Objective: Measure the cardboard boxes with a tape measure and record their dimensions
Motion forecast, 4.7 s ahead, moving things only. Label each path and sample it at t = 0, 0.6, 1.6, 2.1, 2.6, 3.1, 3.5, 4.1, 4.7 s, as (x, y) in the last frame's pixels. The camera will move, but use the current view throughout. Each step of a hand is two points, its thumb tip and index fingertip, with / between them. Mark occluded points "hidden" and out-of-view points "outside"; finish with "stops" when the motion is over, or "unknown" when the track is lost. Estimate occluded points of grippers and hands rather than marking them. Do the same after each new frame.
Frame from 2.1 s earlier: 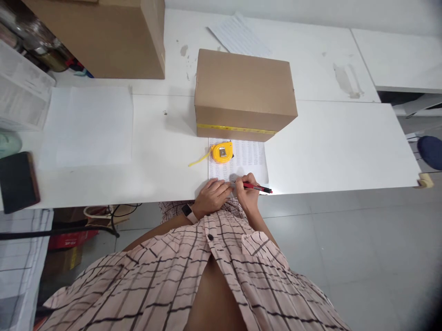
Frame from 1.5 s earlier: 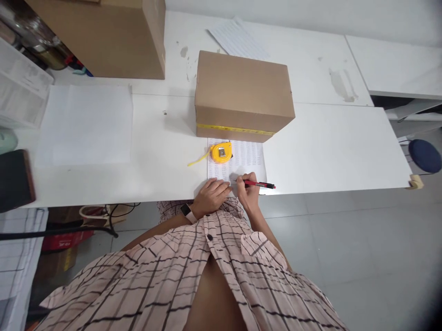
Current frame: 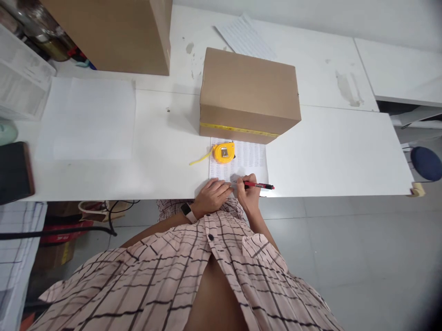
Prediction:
yellow tape measure: (224, 153) (224, 153) (214, 99) (172, 53) (177, 56) (183, 59) (220, 146) (265, 174) (204, 133)
red and black pen: (256, 185) (256, 172) (252, 176) stops
left hand: (229, 196)/(233, 189) (232, 195)/(233, 187) (212, 98)/(213, 95) (171, 38)/(172, 47) unknown
right hand: (240, 177)/(244, 185) (256, 169)/(253, 159) (316, 100)/(305, 114) (292, 82)/(294, 85) (289, 83)/(285, 91) (290, 82)/(294, 92) (300, 39)/(290, 55) (261, 45)/(259, 64) (320, 81)/(298, 85)

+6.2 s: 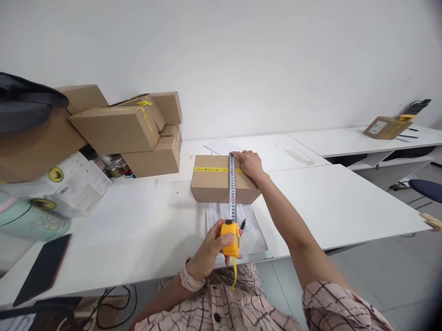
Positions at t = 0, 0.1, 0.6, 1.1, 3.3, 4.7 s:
yellow tape measure: (230, 238) (232, 243) (231, 246) (231, 245) (204, 280) (227, 210)
left hand: (236, 234)/(234, 229) (238, 239)/(236, 231) (236, 242)/(235, 233) (235, 245)/(233, 230) (206, 302)/(221, 269) (227, 264)/(232, 255)
right hand: (243, 159)/(232, 153) (242, 159)/(232, 154) (239, 159)/(229, 154) (238, 159)/(231, 153) (294, 217)/(289, 222) (258, 239)/(249, 231)

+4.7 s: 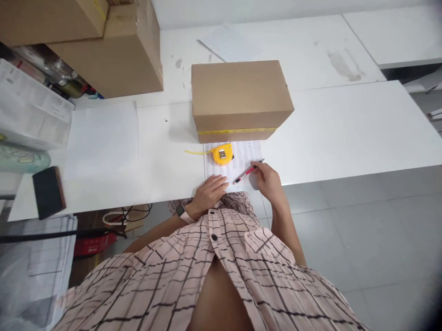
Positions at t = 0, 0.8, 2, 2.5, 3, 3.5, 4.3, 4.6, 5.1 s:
red and black pen: (247, 172) (265, 153) (258, 153) (258, 153) (260, 152) stops
left hand: (225, 192)/(230, 185) (241, 192)/(248, 171) stops
right hand: (258, 172)/(250, 164) (245, 150)/(249, 157) stops

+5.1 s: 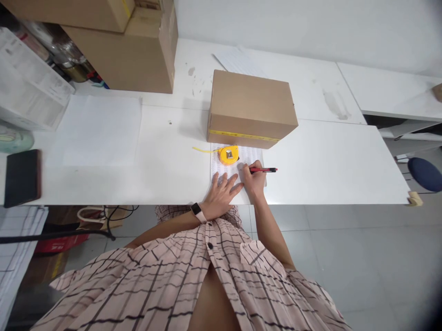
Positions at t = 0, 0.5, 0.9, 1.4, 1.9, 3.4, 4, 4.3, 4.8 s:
yellow tape measure: (229, 155) (229, 155) (229, 155) (232, 155) (243, 157) (201, 84) (253, 172) (259, 180) (234, 162)
red and black pen: (260, 169) (260, 170) (254, 172) (248, 174) (263, 177) stops
left hand: (232, 204)/(242, 184) (233, 204)/(242, 184) (233, 207)/(241, 186) (232, 163)/(233, 145) (251, 169)/(251, 140) (214, 77)/(207, 72) (265, 161)/(257, 163) (273, 172)/(261, 169) (246, 162)/(235, 146)
right hand: (246, 165)/(249, 172) (246, 165)/(250, 172) (255, 168)/(252, 161) (258, 169)/(254, 160) (262, 148)/(256, 152) (307, 72)/(301, 89) (258, 63)/(257, 77) (256, 72)/(256, 82) (315, 40)/(292, 54)

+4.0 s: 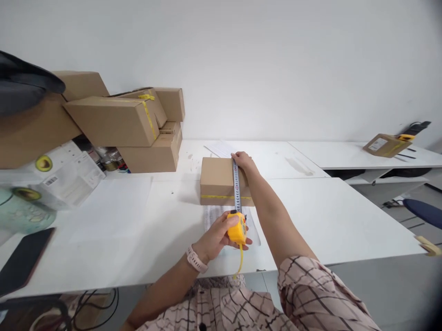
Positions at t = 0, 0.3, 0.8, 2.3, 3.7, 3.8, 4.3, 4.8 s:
yellow tape measure: (237, 227) (242, 234) (221, 220) (242, 243) (249, 244) (250, 244) (249, 244) (212, 246)
cardboard box with yellow tape stripe: (227, 181) (227, 181) (227, 181) (232, 171) (233, 170) (233, 170) (232, 169) (230, 185)
left hand: (240, 216)/(240, 219) (247, 224)/(245, 224) (227, 218)/(221, 206) (250, 245)/(243, 233) (261, 250)/(247, 233) (262, 250)/(249, 234) (259, 250)/(248, 233) (220, 255)/(211, 234)
right hand: (232, 153)/(233, 159) (232, 157)/(233, 161) (257, 143)/(250, 147) (243, 145)/(243, 156) (237, 148)/(247, 156) (238, 148)/(247, 156) (240, 146)/(247, 156) (251, 160)/(251, 166)

